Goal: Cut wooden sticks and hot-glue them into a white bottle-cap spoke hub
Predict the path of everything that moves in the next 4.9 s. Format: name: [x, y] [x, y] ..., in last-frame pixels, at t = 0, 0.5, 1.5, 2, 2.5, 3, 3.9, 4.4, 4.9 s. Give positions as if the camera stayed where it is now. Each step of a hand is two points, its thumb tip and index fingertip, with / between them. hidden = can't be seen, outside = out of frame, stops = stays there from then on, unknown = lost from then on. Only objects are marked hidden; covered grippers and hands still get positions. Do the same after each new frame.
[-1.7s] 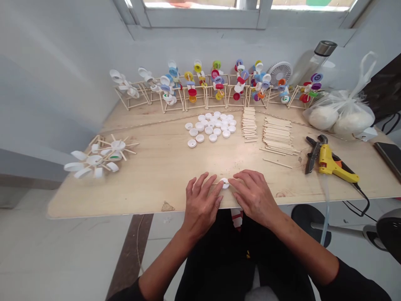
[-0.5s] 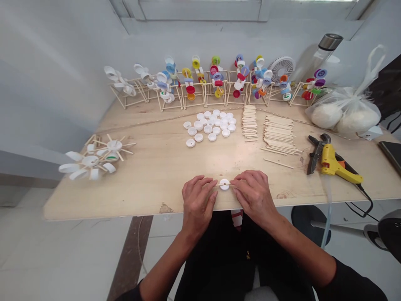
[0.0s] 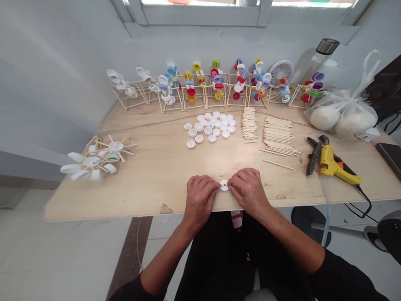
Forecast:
white bottle-cap hub with stick spokes: [224, 186] [224, 185] [225, 185] [226, 184] [228, 171] stops
white bottle cap with center hole: [190, 144] [190, 144] [190, 144] [190, 144] [190, 144] [193, 144] [198, 145] [196, 152] [194, 153]
white bottle cap with green label: [192, 132] [192, 132] [192, 132] [192, 132] [192, 132] [192, 132] [198, 135] [202, 137] [195, 141]
left hand: [217, 189]/[221, 190] [215, 187]/[221, 190] [225, 201]/[228, 185] [213, 190]/[216, 191] [233, 192]/[232, 168] [178, 147]/[180, 131] [203, 144]/[203, 140] [198, 153]/[201, 149] [197, 155]/[200, 150]
right hand: [230, 184]/[228, 188] [229, 183]/[228, 187] [245, 189]/[238, 185] [252, 187]/[246, 183] [253, 183]/[246, 162] [196, 240]/[193, 201] [238, 214]/[227, 201] [263, 184]/[257, 174] [280, 168]/[277, 162]

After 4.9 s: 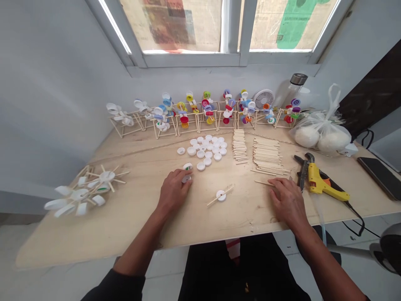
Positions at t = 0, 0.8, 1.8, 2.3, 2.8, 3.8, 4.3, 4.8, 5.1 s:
white bottle cap with center hole: [186, 178] hidden [187, 167] [193, 178] [195, 186] [226, 217] stops
plain white bottle cap: [207, 161] [207, 161] [207, 161] [206, 162] [219, 165] [250, 196] stops
left hand: [189, 180]/[193, 174] [183, 163]/[183, 156] [189, 169]/[191, 163] [194, 182]/[196, 175] [194, 191]/[197, 182] [224, 224]/[230, 214] [210, 210]/[212, 206] [214, 212]/[214, 214] [214, 210]/[213, 216]
right hand: [271, 189]/[268, 182] [266, 188]/[264, 181] [248, 180]/[244, 175] [209, 164]/[205, 161] [222, 164]/[219, 164] [257, 203]/[251, 194] [275, 190]/[273, 186] [255, 207]/[250, 201] [229, 221]/[227, 211]

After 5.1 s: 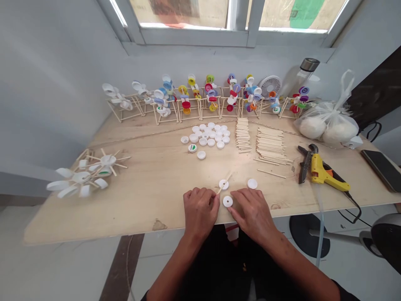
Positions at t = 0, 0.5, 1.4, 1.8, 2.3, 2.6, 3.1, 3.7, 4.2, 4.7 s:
white bottle-cap hub with stick spokes: [224, 185] [213, 185] [212, 185] [212, 185] [212, 185] [212, 185] [220, 184] stops
white bottle cap with center hole: [228, 201] [230, 189] [234, 188] hidden hidden hidden [176, 197] stops
plain white bottle cap: [252, 184] [252, 184] [252, 184] [252, 182] [198, 179] [192, 178] stops
long wooden stick: [271, 174] [271, 174] [267, 176] [272, 182] [258, 186] [241, 191] [234, 185] [236, 184] [235, 184] [266, 162]
left hand: [216, 196]/[215, 202] [209, 198]/[208, 205] [238, 198]/[240, 186] [256, 189]/[254, 181] [204, 180]/[201, 172] [196, 182]/[193, 173] [212, 189]/[216, 185] [216, 191]/[218, 184] [216, 191]/[221, 186] [214, 193]/[220, 186]
right hand: [231, 206]/[229, 197] [231, 192]/[229, 186] [270, 178]/[270, 179] [271, 183]/[272, 184] [259, 187]/[258, 188] [244, 190]/[243, 195] [237, 186]/[235, 190] [238, 185]/[236, 189] [237, 184]/[235, 189] [267, 163]/[265, 164]

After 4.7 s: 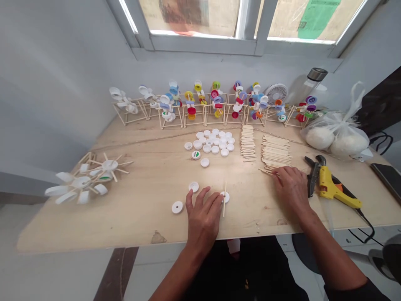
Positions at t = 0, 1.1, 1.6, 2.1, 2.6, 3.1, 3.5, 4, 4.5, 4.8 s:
short wooden stick: hidden [241, 200] [227, 216] [212, 213] [209, 206] [215, 204] [216, 202] [219, 203] [221, 207] [221, 208]
yellow hot glue gun: [331, 186] [331, 186] [331, 186] [331, 186] [329, 185] [329, 183] [352, 175] [315, 186] [270, 223] [263, 226]
left hand: [218, 205]/[225, 198] [219, 210]/[226, 204] [226, 218]/[227, 212] [212, 212]/[213, 210] [212, 208]/[210, 202] [219, 208]/[218, 207] [218, 207]/[220, 204] [219, 209]/[220, 208] [224, 208]/[224, 210] [226, 208]/[225, 210]
right hand: [273, 175]/[272, 175] [246, 201]/[244, 205] [232, 221]/[230, 224] [285, 204]/[279, 197] [341, 200]/[340, 182] [335, 194]/[333, 182] [346, 185]/[345, 175] [305, 194]/[298, 187] [264, 234]/[260, 234] [256, 234]/[261, 238]

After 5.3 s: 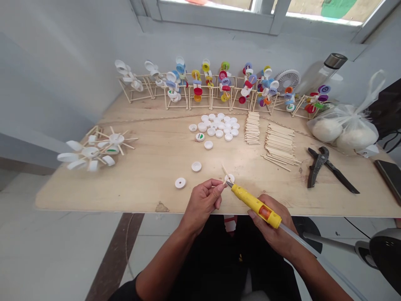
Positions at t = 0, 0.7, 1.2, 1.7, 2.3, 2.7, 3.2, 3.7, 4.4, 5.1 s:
yellow hot glue gun: [256, 207] [254, 207] [257, 205] [259, 197] [267, 195] [267, 196] [266, 195] [266, 196] [265, 199] [262, 200]
left hand: [227, 184]/[225, 188] [226, 184]/[225, 189] [226, 184]/[225, 189] [226, 185]/[225, 190] [221, 185]/[221, 185] [220, 184]/[221, 184] [222, 184]/[222, 184] [222, 184]/[222, 184] [221, 184]/[222, 184] [218, 184]/[222, 185]
right hand: [252, 211]/[258, 216] [250, 211]/[257, 216] [252, 208]/[259, 214] [254, 202]/[259, 207] [258, 203]/[259, 205] [257, 203]/[256, 200] [256, 203]/[255, 200] [257, 203]/[255, 199] [255, 206]/[253, 203] [253, 208]/[251, 206]

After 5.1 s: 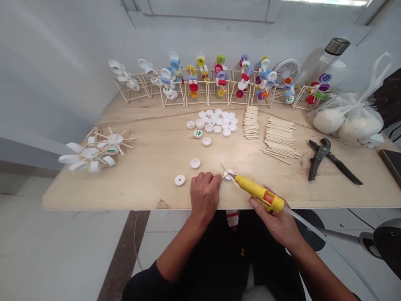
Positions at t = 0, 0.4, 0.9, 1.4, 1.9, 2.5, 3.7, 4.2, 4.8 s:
yellow hot glue gun: [260, 194] [262, 195] [258, 195] [283, 185] [278, 191] [284, 189] [279, 183] [278, 186] [285, 184]
left hand: [217, 180]/[221, 181] [219, 183]/[221, 177] [208, 188]/[212, 180] [179, 187]/[177, 177] [196, 167]/[199, 161] [239, 144]/[241, 143] [265, 118]/[259, 110] [266, 124]/[259, 113] [260, 127]/[258, 130]
right hand: [252, 202]/[250, 200] [254, 203]/[253, 205] [253, 201]/[250, 200] [271, 194]/[266, 190] [267, 197]/[263, 197] [276, 193]/[270, 193] [275, 186]/[268, 187] [275, 188]/[268, 189] [280, 187]/[272, 187]

